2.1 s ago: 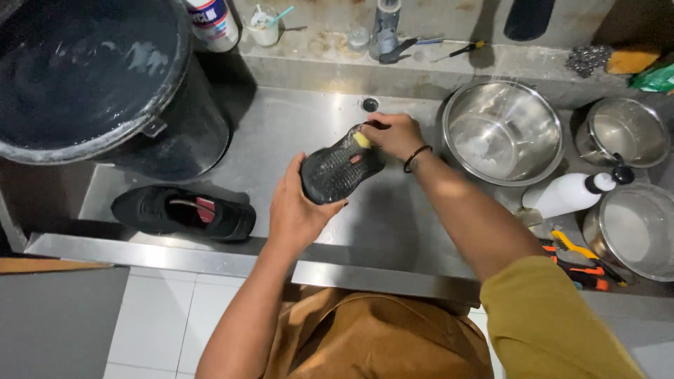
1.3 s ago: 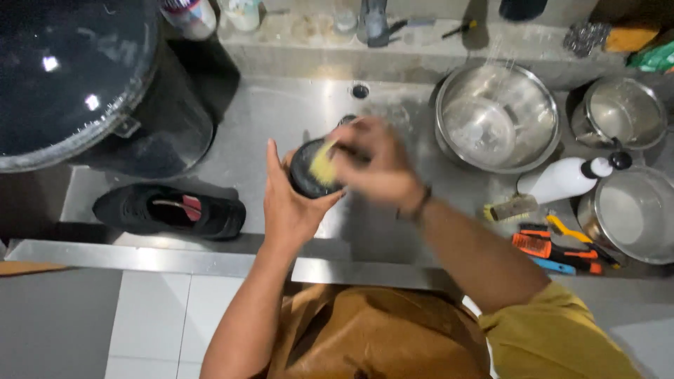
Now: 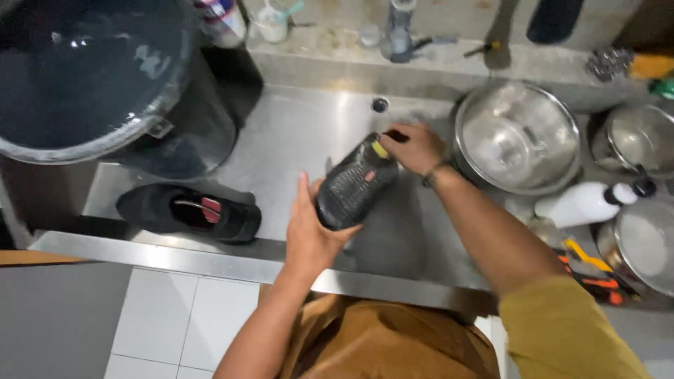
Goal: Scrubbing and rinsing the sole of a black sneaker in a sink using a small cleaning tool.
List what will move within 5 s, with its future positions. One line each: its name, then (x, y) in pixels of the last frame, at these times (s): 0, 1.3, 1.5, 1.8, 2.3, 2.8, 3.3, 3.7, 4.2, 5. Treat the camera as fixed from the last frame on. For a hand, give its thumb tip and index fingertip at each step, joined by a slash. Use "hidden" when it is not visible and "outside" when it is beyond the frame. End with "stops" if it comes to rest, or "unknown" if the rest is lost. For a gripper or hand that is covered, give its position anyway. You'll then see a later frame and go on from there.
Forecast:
black sneaker: (356, 183) (351, 163) (350, 149) (338, 156) (329, 181) (339, 183) (337, 187) (340, 182) stops
wooden scrub brush with yellow bristles: (388, 143) (466, 114) (361, 151) (361, 131) (350, 158) (390, 155) (336, 206) (326, 199) (383, 138) (383, 134)
left hand: (359, 223)/(295, 167) (360, 196)/(320, 134) (369, 185)/(338, 122) (360, 185)/(327, 129) (345, 215)/(305, 159) (333, 229)/(294, 174) (335, 240)/(296, 189) (329, 239)/(295, 194) (334, 235)/(294, 191) (330, 232)/(293, 186)
right hand: (373, 139)/(374, 136) (454, 123)/(462, 101) (367, 145)/(368, 116) (357, 137)/(361, 110) (358, 150)/(356, 131) (374, 159)/(379, 143) (347, 188)/(354, 171) (331, 193)/(334, 171) (363, 141)/(369, 130) (366, 137)/(366, 136)

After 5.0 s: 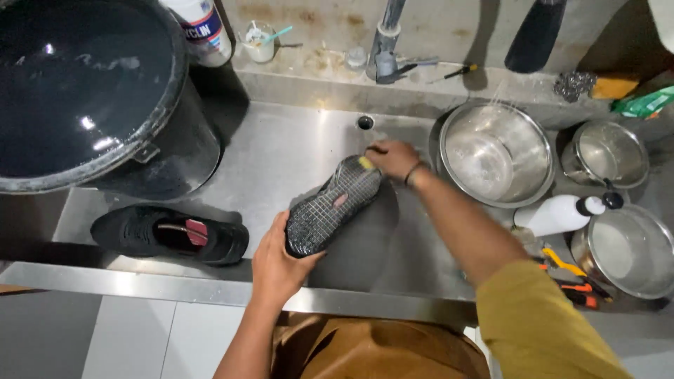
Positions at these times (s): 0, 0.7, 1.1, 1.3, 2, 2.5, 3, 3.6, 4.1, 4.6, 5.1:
black sneaker: (334, 205) (333, 205) (336, 206) (340, 202) (342, 205) (339, 205) (335, 211) (331, 213) (334, 192) (348, 180) (327, 200)
wooden scrub brush with yellow bristles: (372, 158) (364, 156) (479, 140) (480, 162) (322, 228) (391, 174) (359, 172) (358, 174) (343, 178) (338, 234) (331, 171)
left hand: (321, 256)/(284, 212) (322, 255)/(284, 211) (325, 254)/(283, 201) (329, 255)/(287, 200) (328, 254)/(294, 210) (329, 255)/(290, 209) (327, 258)/(287, 212) (326, 251)/(293, 199) (328, 228)/(308, 175) (324, 230)/(297, 171) (323, 228)/(293, 172)
right hand: (355, 161)/(355, 160) (347, 161)/(350, 150) (457, 143)/(466, 137) (465, 162)/(476, 157) (346, 199)/(351, 180) (370, 178)/(376, 165) (353, 175)/(356, 170) (346, 200)/(339, 167) (345, 229)/(331, 190) (334, 249)/(311, 206) (332, 221)/(325, 171)

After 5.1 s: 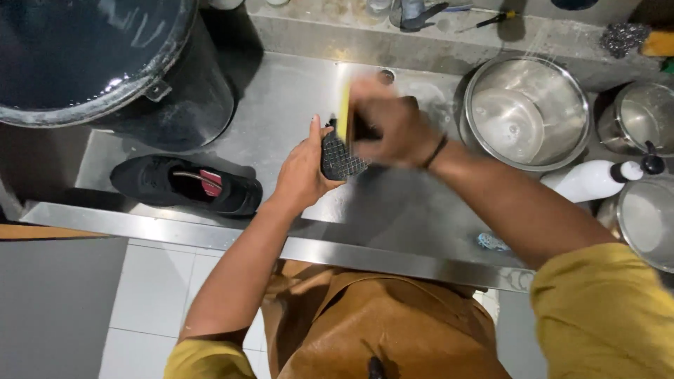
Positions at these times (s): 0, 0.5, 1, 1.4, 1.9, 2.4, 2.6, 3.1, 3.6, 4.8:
black sneaker: (345, 153) (368, 135) (372, 139) (373, 147) (365, 143) (363, 141) (345, 146) (352, 143) (354, 143) (349, 146)
wooden scrub brush with yellow bristles: (352, 118) (357, 168) (358, 157) (365, 183) (495, 98) (442, 96) (360, 127) (364, 165) (380, 163) (408, 124)
left hand: (340, 183)/(312, 121) (335, 183)/(326, 123) (320, 190)/(328, 134) (316, 189)/(327, 137) (316, 187)/(320, 136) (323, 185)/(328, 133) (318, 187)/(324, 136) (310, 183)/(315, 135) (303, 181)/(309, 134) (324, 185)/(332, 146)
right hand: (350, 171)/(345, 117) (361, 186)/(347, 144) (362, 193)/(352, 153) (360, 197)/(349, 159) (462, 144)/(477, 105) (424, 134)/(438, 89) (353, 171)/(352, 126) (363, 172)/(356, 127) (384, 180)/(372, 140) (391, 123)/(396, 108)

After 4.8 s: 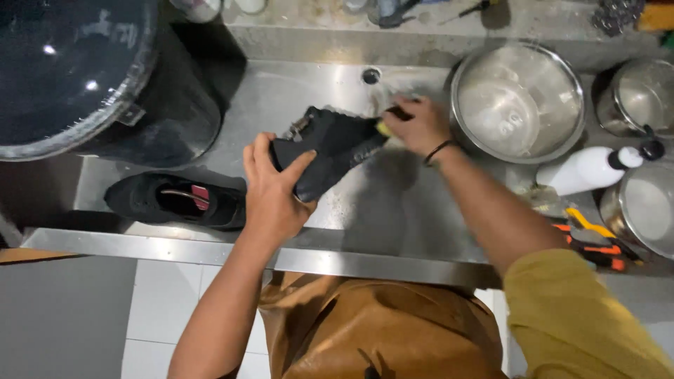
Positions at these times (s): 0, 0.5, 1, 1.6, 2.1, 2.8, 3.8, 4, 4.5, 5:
black sneaker: (329, 149) (303, 153) (312, 148) (315, 143) (312, 141) (291, 153) (277, 168) (282, 161) (296, 163) (291, 164)
wooden scrub brush with yellow bristles: (392, 120) (363, 126) (495, 116) (376, 115) (401, 102) (359, 136) (347, 121) (325, 128) (353, 109) (490, 120)
left hand: (307, 190)/(310, 150) (286, 201)/(274, 156) (318, 164)/(295, 113) (344, 147)/(335, 120) (321, 154)/(297, 136) (296, 194)/(268, 184) (256, 220)/(228, 205) (258, 224)/(245, 202) (251, 227)/(253, 196) (336, 151)/(307, 98)
right hand: (373, 121)/(379, 105) (364, 118)/(370, 106) (481, 106)/(501, 99) (379, 119)/(386, 87) (389, 104)/(394, 82) (350, 133)/(353, 119) (333, 132)/(337, 113) (322, 129)/(322, 108) (341, 110)/(350, 95) (475, 116)/(493, 101)

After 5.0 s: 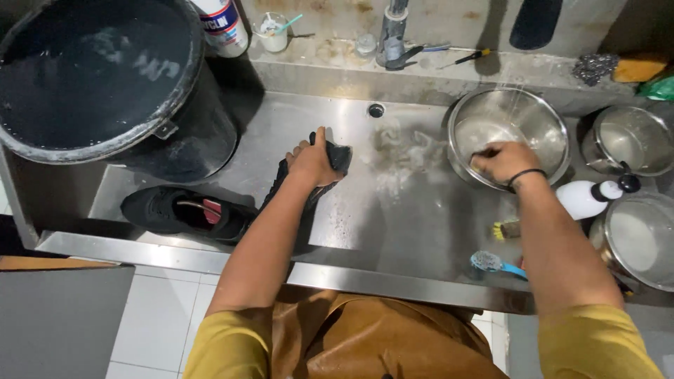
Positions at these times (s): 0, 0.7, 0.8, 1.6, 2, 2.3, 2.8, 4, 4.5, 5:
black sneaker: (300, 187) (317, 173) (310, 167) (322, 178) (305, 175) (281, 182) (324, 192) (331, 196) (325, 194) (295, 170)
wooden scrub brush with yellow bristles: (483, 158) (383, 147) (361, 167) (382, 161) (352, 167) (510, 137) (388, 132) (337, 156) (357, 167) (490, 150)
left hand: (342, 178)/(319, 130) (337, 194)/(339, 153) (337, 196)/(339, 159) (345, 205)/(336, 176) (333, 201)/(296, 168) (282, 180)/(229, 154) (301, 144)/(288, 133) (299, 144)/(304, 135) (296, 143)/(300, 136) (246, 134)/(257, 123)
right hand: (469, 154)/(485, 142) (373, 160)/(377, 135) (366, 169)/(367, 142) (370, 172)/(376, 143) (364, 168)/(372, 141) (475, 140)/(489, 128) (389, 137)/(399, 121) (337, 159)/(348, 137) (346, 179)/(357, 162) (473, 145)/(485, 140)

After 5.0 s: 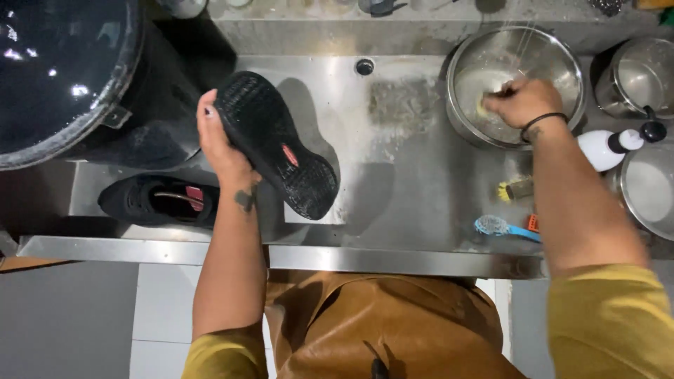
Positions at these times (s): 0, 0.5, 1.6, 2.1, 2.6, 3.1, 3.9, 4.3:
black sneaker: (277, 145) (284, 147) (287, 139) (288, 150) (258, 147) (246, 142) (258, 136) (258, 127)
wooden scrub brush with yellow bristles: (495, 101) (317, 160) (337, 186) (341, 189) (374, 149) (439, 186) hidden hidden
left hand: (213, 110)/(226, 95) (226, 109)/(242, 98) (231, 108)/(235, 100) (232, 109)/(244, 104) (201, 102)/(218, 90) (187, 97)/(205, 89) (188, 92)/(195, 86) (193, 100)/(191, 90)
right hand: (476, 97)/(489, 90) (323, 172)/(325, 149) (337, 209)/(338, 188) (336, 210)/(336, 188) (372, 188)/(366, 159) (372, 217)/(366, 201) (348, 166)/(344, 135) (349, 103)/(377, 80)

